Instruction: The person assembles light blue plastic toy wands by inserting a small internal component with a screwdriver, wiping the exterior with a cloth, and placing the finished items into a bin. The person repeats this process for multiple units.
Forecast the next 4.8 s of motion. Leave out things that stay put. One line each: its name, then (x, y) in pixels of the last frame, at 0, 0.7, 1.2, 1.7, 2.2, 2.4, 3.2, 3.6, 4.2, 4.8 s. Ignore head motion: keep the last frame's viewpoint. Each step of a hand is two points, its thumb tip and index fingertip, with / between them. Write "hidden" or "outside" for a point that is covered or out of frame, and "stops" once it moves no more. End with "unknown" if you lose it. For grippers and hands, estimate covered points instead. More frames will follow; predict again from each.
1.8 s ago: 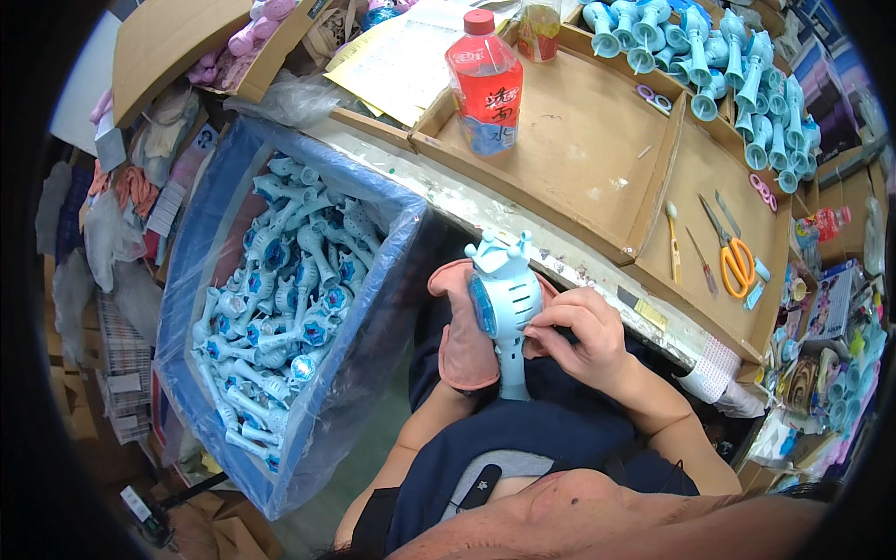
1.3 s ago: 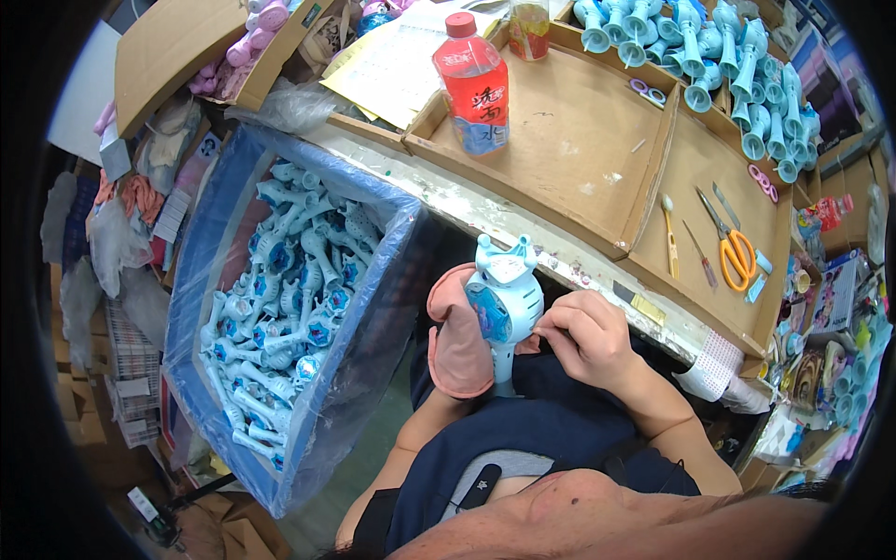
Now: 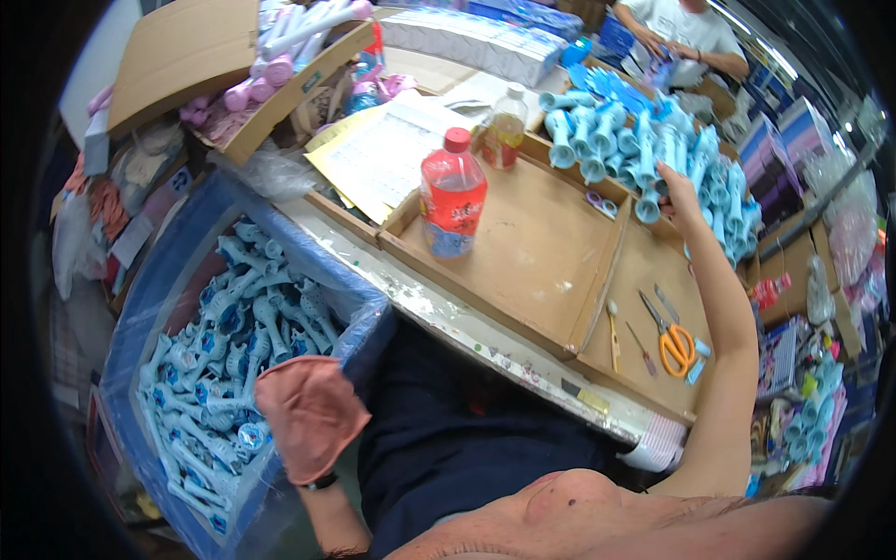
light blue toy wand (first): (678, 179) hidden hidden hidden hidden hidden (701, 187) stops
light blue toy wand (second): hidden hidden hidden (284, 370) (298, 391) (361, 391) (401, 357) (399, 379) (428, 386) (447, 419)
pink wiping cloth: (309, 413) (188, 423) (213, 427) (206, 425) (247, 417) (308, 405) (364, 401) (364, 400) (376, 409) (377, 390)
left hand: (343, 402)/(318, 375) (208, 415)/(195, 400) (219, 404)/(208, 397) (215, 408)/(204, 410) (251, 369)/(281, 355) (283, 356)/(330, 341) (355, 344)/(373, 351) (355, 345)/(395, 340) (338, 349)/(393, 340) (408, 372)/(419, 360)
right hand: (660, 167)/(658, 184) (522, 245)/(526, 244) (323, 413)/(322, 414) (296, 375)/(288, 369) (354, 429)/(329, 390) (431, 438)/(409, 436) (427, 415)/(444, 398) (416, 449)/(423, 434) (452, 439)/(463, 421) (490, 460)/(500, 442)

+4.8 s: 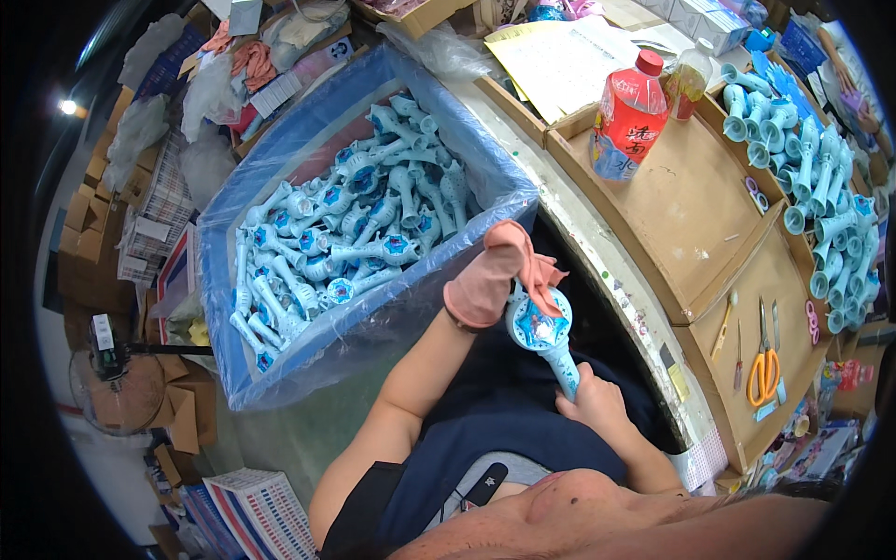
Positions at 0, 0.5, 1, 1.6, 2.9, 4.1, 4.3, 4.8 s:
light blue toy wand (second): (545, 335) (549, 339) (554, 315) (546, 304) (553, 307) (632, 289) (617, 297) (628, 297)
pink wiping cloth: (496, 276) (500, 286) (495, 307) (500, 323) (505, 334) (534, 359) (546, 353) (545, 372)
left hand: (534, 268)/(548, 262) (551, 275)/(543, 280) (514, 245)/(562, 263) (524, 274)/(565, 283) (564, 316)/(537, 253) (587, 368)/(590, 355) (596, 359)/(599, 343) (586, 391)/(590, 386)
right hand: (558, 396)/(576, 383) (561, 396)/(580, 382) (542, 398)/(551, 390) (566, 350)/(587, 325) (579, 336)/(582, 330) (690, 225)/(671, 208) (670, 234)/(657, 218) (703, 235)/(660, 202)

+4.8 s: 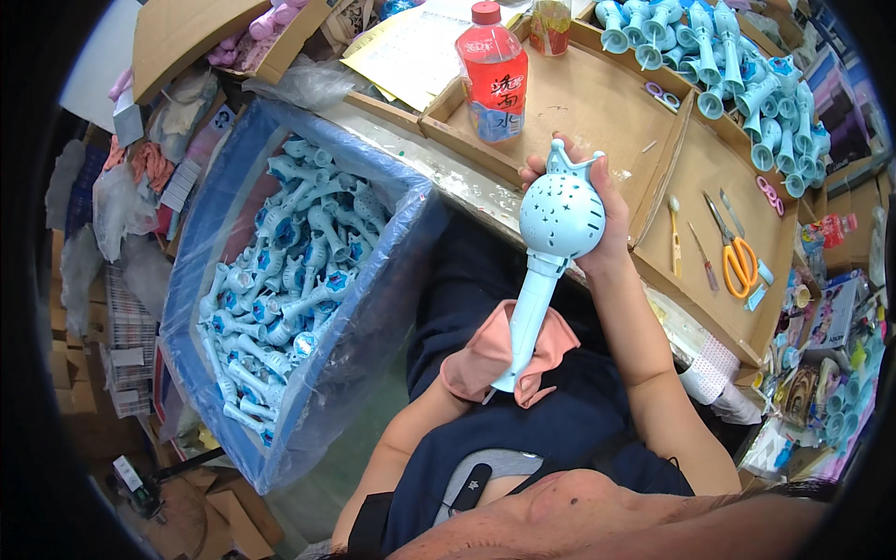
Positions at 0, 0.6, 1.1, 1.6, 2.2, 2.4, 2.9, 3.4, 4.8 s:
light blue toy wand (second): (550, 249) (541, 230) (527, 238) (548, 249) (572, 251) stops
pink wiping cloth: (497, 353) (490, 337) (482, 330) (493, 336) (512, 334) (516, 336) (514, 336) stops
small blade with yellow taped handle: (643, 302) (643, 302) (643, 302) (643, 302) (646, 325) (593, 329) (592, 324) (589, 321) (655, 298)
left hand: (545, 357)/(550, 349) (516, 307)/(552, 308) (536, 295)/(537, 293) (536, 305)/(557, 309) (562, 313)/(587, 301) (564, 304)/(586, 295) (570, 316)/(586, 293) (565, 306)/(586, 293) (569, 329)/(578, 295)
right hand: (606, 158)/(552, 142) (554, 245)/(516, 228) (531, 258)/(506, 258) (561, 274)/(545, 269) (640, 333)/(644, 321) (596, 334)/(604, 326) (590, 317)/(600, 315) (588, 319)/(598, 317) (654, 303)/(666, 296)

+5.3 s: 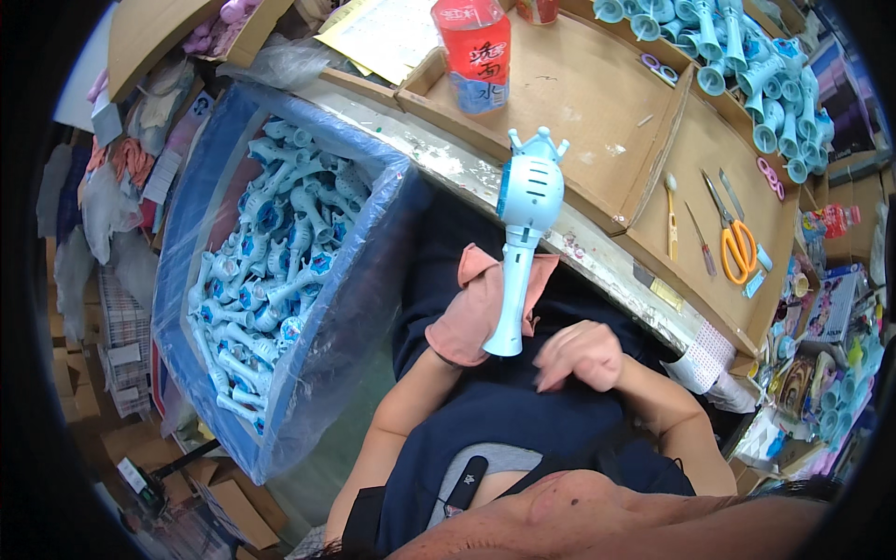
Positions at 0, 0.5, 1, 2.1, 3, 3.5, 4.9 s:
light blue toy wand (second): (525, 227) (551, 240) (498, 298) (525, 304) (535, 287) (540, 253) (598, 257)
pink wiping cloth: (477, 308) (483, 323) (435, 296) (453, 318) (460, 313) (501, 294) (545, 294)
small blade with yellow taped handle: (659, 288) (659, 288) (659, 288) (659, 288) (659, 288) (659, 288) (652, 244)
left hand: (533, 293)/(543, 268) (540, 300)/(542, 282) (443, 241)/(505, 222) (483, 288)/(523, 271) (467, 241)/(496, 195) (559, 275)/(549, 219) (596, 285)/(600, 227)
right hand: (579, 362)/(545, 371) (537, 266)/(538, 237) (519, 339)/(518, 306) (505, 311)/(507, 289) (553, 342)/(545, 340) (554, 336)/(557, 300) (641, 244)/(656, 247)

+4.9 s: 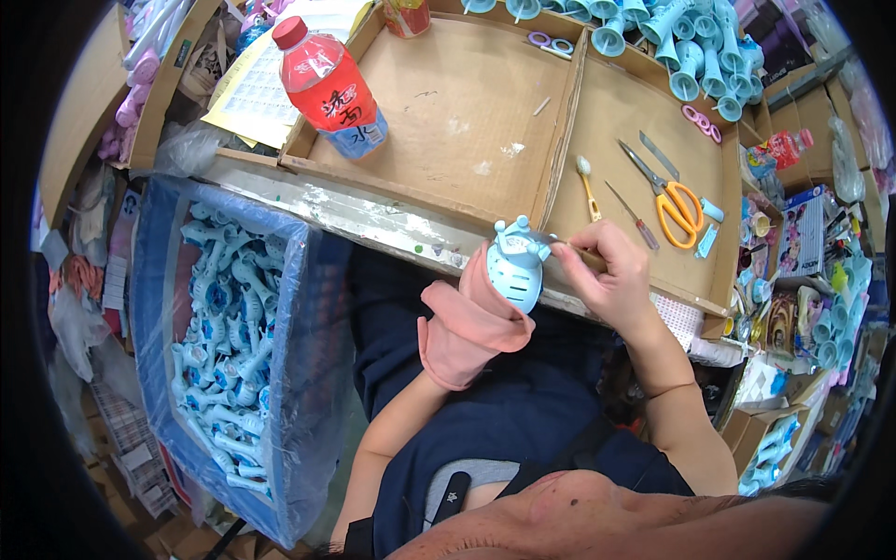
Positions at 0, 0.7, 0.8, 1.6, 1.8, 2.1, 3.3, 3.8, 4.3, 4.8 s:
light blue toy wand (second): (515, 272) (513, 270) (492, 283) (513, 350) (511, 345) (460, 301) (492, 290) stops
pink wiping cloth: (469, 325) (466, 323) (451, 330) (444, 370) (444, 372) (422, 365) (451, 340) stops
small blade with yellow taped handle: (567, 248) (589, 237) (606, 289) (596, 292) (596, 292) (598, 297) (604, 310) (529, 283) stops
left hand: (522, 299)/(509, 241) (516, 310)/(500, 252) (500, 321)/(487, 261) (492, 378)/(502, 318) (496, 364)/(508, 309) (469, 329)/(444, 262) (502, 310)/(483, 269) (506, 300)/(474, 253) stops
right hand: (555, 250)/(573, 249) (579, 245)/(594, 245) (586, 276)/(597, 272) (536, 368)/(516, 357) (532, 341)/(517, 341) (553, 270)/(528, 277) (598, 315)/(601, 309) (535, 291)/(540, 291) stops

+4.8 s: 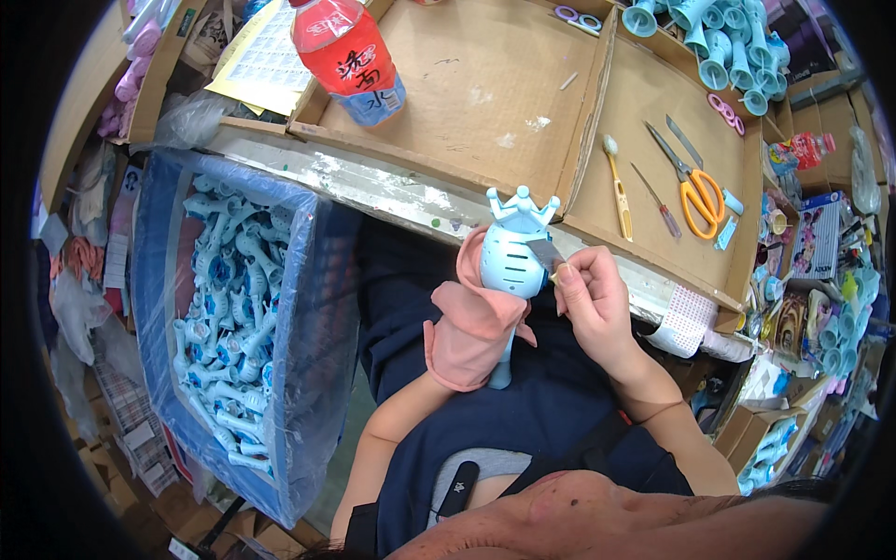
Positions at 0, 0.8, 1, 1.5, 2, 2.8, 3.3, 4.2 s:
light blue toy wand (second): (514, 272) (514, 270) (514, 270) (516, 270) (495, 272) (470, 291) (461, 270) (440, 262)
pink wiping cloth: (472, 323) (472, 322) (472, 321) (470, 321) (459, 321) (433, 343) (406, 325) (394, 310)
small blade with yellow taped handle: (553, 260) (557, 270) (555, 261) (548, 271) (613, 285) (625, 274) stops
left hand: (528, 283)/(489, 231) (528, 275)/(493, 227) (528, 272)/(497, 228) (527, 287)/(494, 235) (513, 288)/(482, 244) (435, 317)/(478, 256) (436, 263)/(409, 214) (472, 268)/(405, 229)
right hand: (558, 270)/(563, 270) (564, 262)/(561, 270) (555, 271)/(562, 269) (551, 271)/(565, 271) (599, 276)/(610, 273) (504, 348)/(519, 320) (491, 346)/(501, 316) (521, 318)/(493, 336)

